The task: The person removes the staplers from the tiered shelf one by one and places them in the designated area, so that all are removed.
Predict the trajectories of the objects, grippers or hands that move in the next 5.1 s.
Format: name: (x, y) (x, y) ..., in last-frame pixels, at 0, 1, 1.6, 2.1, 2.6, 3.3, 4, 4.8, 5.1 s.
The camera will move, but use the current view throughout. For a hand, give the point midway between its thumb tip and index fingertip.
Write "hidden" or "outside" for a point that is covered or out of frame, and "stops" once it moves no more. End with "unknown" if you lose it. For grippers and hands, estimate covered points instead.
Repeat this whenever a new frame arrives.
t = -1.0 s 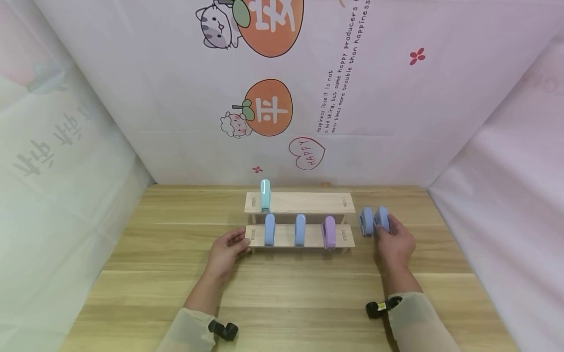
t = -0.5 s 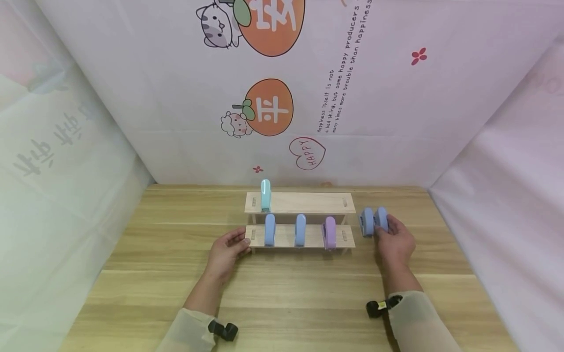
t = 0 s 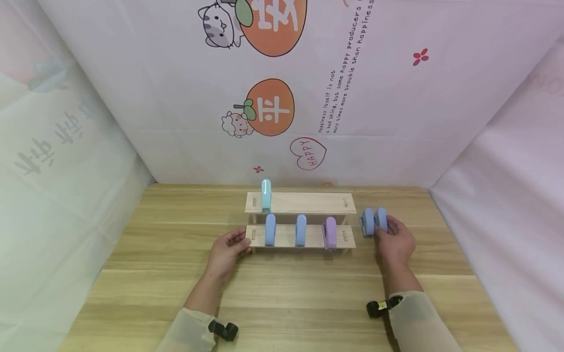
right hand: (388, 223) (393, 220) (393, 214) (388, 210) (380, 206) (371, 204) (363, 204) (356, 203) (351, 202)

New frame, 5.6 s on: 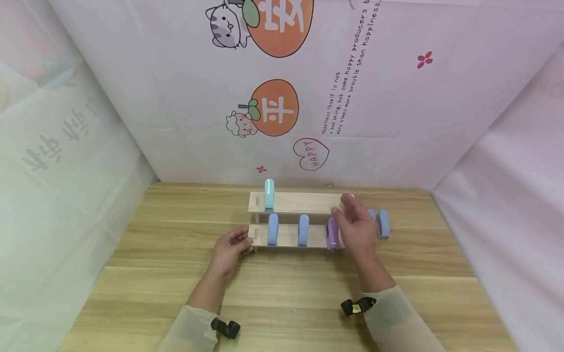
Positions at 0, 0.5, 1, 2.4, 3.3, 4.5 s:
right hand: (344, 202) (335, 202) (325, 200) (307, 198) (295, 198) (283, 197)

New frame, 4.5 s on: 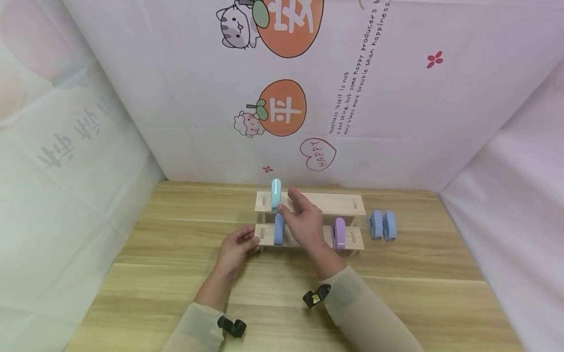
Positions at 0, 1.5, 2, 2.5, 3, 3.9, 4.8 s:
mint green stapler: (276, 194) (275, 193) (275, 192) (275, 192) (279, 192) (290, 190) (307, 188)
right hand: (290, 197) (279, 192) (280, 192) (281, 192) (285, 192) (297, 191) (313, 189)

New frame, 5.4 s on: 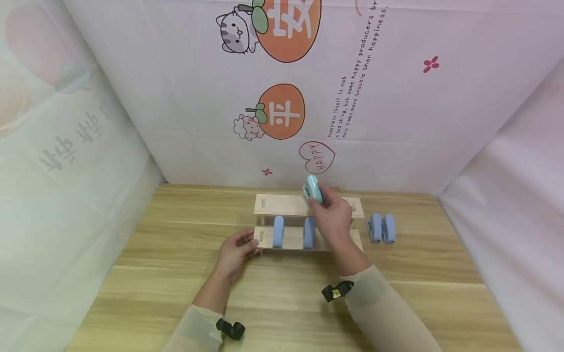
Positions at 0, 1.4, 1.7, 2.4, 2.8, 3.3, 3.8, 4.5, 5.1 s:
mint green stapler: (313, 190) (327, 191) (331, 192) (339, 192) (342, 192) (347, 193) (352, 194) (362, 197) (367, 199)
right hand: (320, 190) (335, 190) (338, 191) (346, 193) (350, 192) (355, 194) (360, 195) (369, 199) (375, 201)

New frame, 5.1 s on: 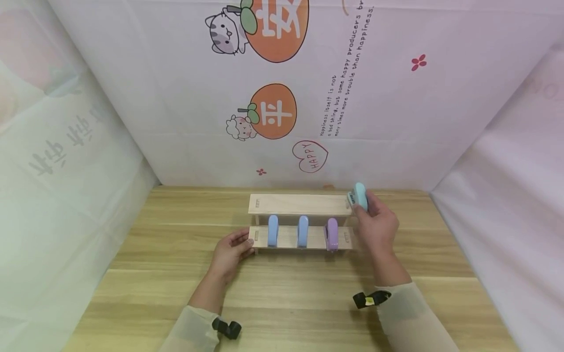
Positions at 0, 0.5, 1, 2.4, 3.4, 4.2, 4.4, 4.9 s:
mint green stapler: (360, 197) (364, 199) (370, 202) (384, 209) (397, 213) (401, 215) stops
right hand: (367, 199) (371, 199) (376, 202) (392, 210) (404, 213) (409, 215) stops

